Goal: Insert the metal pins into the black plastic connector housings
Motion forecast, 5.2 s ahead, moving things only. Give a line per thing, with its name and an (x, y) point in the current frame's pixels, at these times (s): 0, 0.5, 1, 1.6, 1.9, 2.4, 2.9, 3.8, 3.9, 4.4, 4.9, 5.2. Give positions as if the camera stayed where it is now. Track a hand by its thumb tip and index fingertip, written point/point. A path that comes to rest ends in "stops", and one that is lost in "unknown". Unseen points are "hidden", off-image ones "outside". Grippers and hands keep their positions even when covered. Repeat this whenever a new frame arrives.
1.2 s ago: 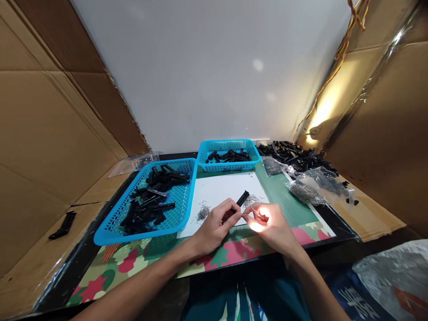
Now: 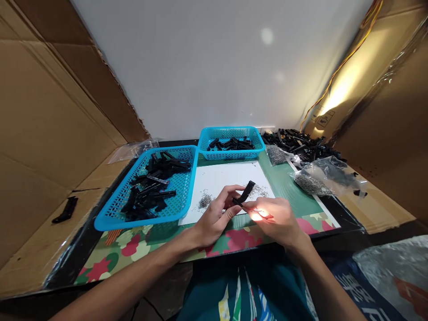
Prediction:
black plastic connector housing: (245, 193) (245, 201) (249, 209) (249, 207) (245, 207) (240, 207) (251, 197) hidden hidden hidden hidden hidden
black plastic connector housing: hidden hidden hidden hidden hidden hidden hidden hidden hidden (155, 170) (242, 191) (252, 186)
thin metal insertion tool: (261, 212) (263, 206) (268, 212) (261, 186) (253, 191) (254, 202) (283, 186) (277, 199) (280, 192) (277, 198) (278, 196) (281, 194)
left hand: (241, 206)/(244, 190) (242, 198)/(240, 201) (249, 212)/(249, 210) (246, 212)/(246, 208) (246, 212)/(247, 210) (244, 211)/(241, 215) (244, 199)/(242, 197) (185, 167)/(179, 165) (175, 185)/(171, 180) (171, 174)/(166, 174) (248, 196)/(249, 182) (262, 197)/(263, 197)
right hand: (252, 209)/(241, 212) (250, 206)/(242, 207) (256, 211)/(254, 216) (252, 191)/(252, 191) (245, 195)/(247, 199) (241, 199)/(243, 205) (278, 186)/(272, 189) (275, 198)/(271, 202) (279, 196)/(278, 206) (269, 197)/(282, 204) (272, 193)/(277, 202) (273, 191)/(273, 199)

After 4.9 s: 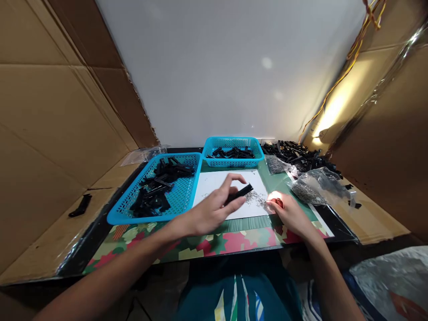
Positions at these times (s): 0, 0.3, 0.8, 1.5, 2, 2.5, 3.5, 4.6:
black plastic connector housing: (239, 193) (250, 191) (247, 194) (251, 195) (259, 211) (260, 216) stops
thin metal insertion tool: (275, 202) (277, 200) (267, 201) (273, 215) (286, 212) (280, 213) hidden hidden
left hand: (244, 198)/(246, 186) (259, 202)/(260, 202) (255, 201)/(256, 207) (257, 203)/(254, 211) (262, 219)/(267, 211) (263, 221)/(264, 221) (264, 223)/(265, 221) (267, 225)/(266, 220)
right hand: (269, 199)/(274, 208) (269, 197)/(269, 205) (261, 199)/(260, 203) (264, 212)/(256, 211) (273, 211)/(277, 217) (272, 214)/(273, 219) (269, 214)/(268, 219) (272, 200)/(272, 208)

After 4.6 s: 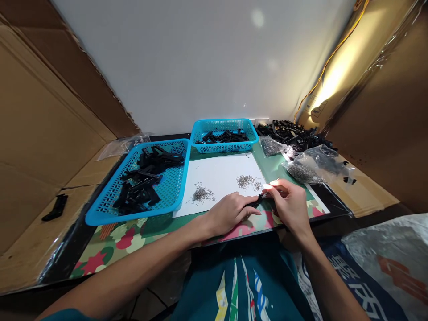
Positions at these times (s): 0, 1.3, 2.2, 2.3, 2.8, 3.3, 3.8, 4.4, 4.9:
black plastic connector housing: (257, 201) (208, 149) (210, 155) (210, 154) (209, 155) (213, 157) (233, 170) (239, 182) (239, 172)
left hand: (262, 210)/(261, 205) (209, 153)/(213, 164) (213, 157)/(216, 167) (212, 156)/(217, 167) (212, 157)/(217, 168) (219, 162)/(222, 171) (237, 175)/(237, 186) (243, 178)/(237, 192) (246, 182)/(244, 183)
right hand: (267, 185)/(267, 192) (216, 201)/(215, 201) (217, 199)/(214, 202) (219, 197)/(216, 200) (220, 196)/(217, 198) (229, 181)/(230, 185) (237, 178)/(240, 182) (245, 182)/(243, 185) (245, 182)/(243, 184)

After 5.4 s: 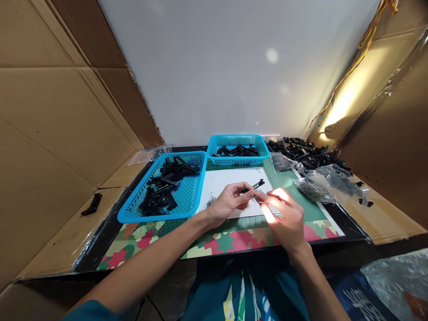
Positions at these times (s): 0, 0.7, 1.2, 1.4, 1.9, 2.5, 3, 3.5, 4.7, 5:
black plastic connector housing: (255, 186) (261, 198) (258, 188) (259, 188) (263, 194) (261, 203) (263, 215) (267, 217) (262, 215) (262, 216)
thin metal insertion tool: (275, 212) (275, 203) (282, 207) (278, 209) (281, 212) (281, 211) (289, 224) (287, 205) (282, 212) (280, 214)
left hand: (257, 191)/(252, 198) (261, 197)/(258, 208) (261, 201)/(257, 178) (261, 201)/(259, 187) (263, 207)/(263, 196) (262, 199)/(267, 214) (267, 220)/(266, 215) (264, 223)/(263, 221) (266, 220)/(266, 223) (265, 219)/(263, 225)
right hand: (264, 198)/(254, 195) (265, 200)/(265, 207) (273, 198)/(267, 202) (272, 200)/(264, 203) (274, 203)/(264, 211) (268, 205)/(261, 211) (279, 216)/(271, 217) (285, 209)/(276, 208) (273, 207)/(270, 215) (271, 206)/(270, 219)

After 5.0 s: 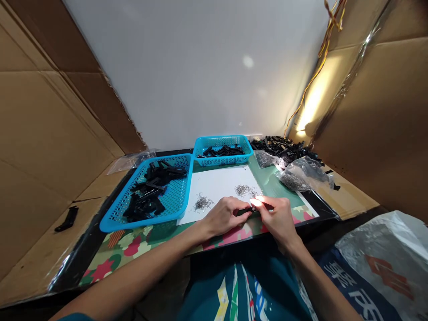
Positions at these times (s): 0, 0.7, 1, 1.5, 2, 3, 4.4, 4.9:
thin metal insertion tool: (263, 205) (259, 206) (260, 206) (258, 206) (262, 205) (265, 202) (268, 192) (265, 193)
left hand: (250, 212)/(249, 217) (252, 214)/(256, 212) (252, 214)/(257, 211) (253, 214)/(257, 211) (252, 212)/(256, 209) (252, 214)/(254, 212) (179, 168)/(175, 165) (180, 154)/(177, 153)
right hand: (255, 199)/(255, 211) (264, 196)/(259, 202) (271, 206)/(265, 213) (266, 207)/(259, 214) (271, 205)/(264, 208) (255, 202)/(256, 207) (269, 193)/(264, 196) (258, 196)/(259, 201)

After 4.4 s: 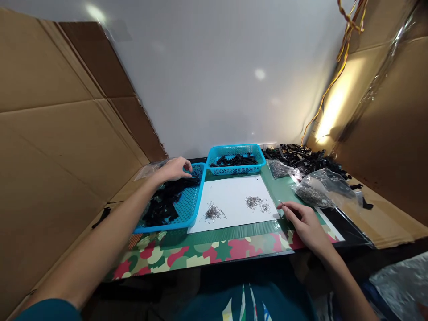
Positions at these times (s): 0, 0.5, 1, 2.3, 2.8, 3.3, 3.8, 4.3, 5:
black plastic connector housing: hidden (184, 163) (240, 196) (245, 201) (248, 207) (254, 201) (263, 214) (266, 218) (265, 215)
thin metal insertion tool: (282, 205) (279, 206) (282, 202) (277, 220) (275, 215) (289, 211) hidden hidden hidden
left hand: (194, 176)/(192, 173) (196, 163)/(193, 162) (245, 186)/(248, 194) (257, 203)/(256, 206) (261, 210)/(259, 215) (258, 205)/(264, 207) (265, 214)/(261, 227) stops
right hand: (283, 206)/(278, 210) (271, 208)/(273, 214) (276, 202)/(279, 210) (266, 213)/(256, 211) (263, 211)/(259, 212) (279, 208)/(276, 206) (271, 211)/(273, 218) (272, 215)/(274, 225) (272, 214)/(282, 225)

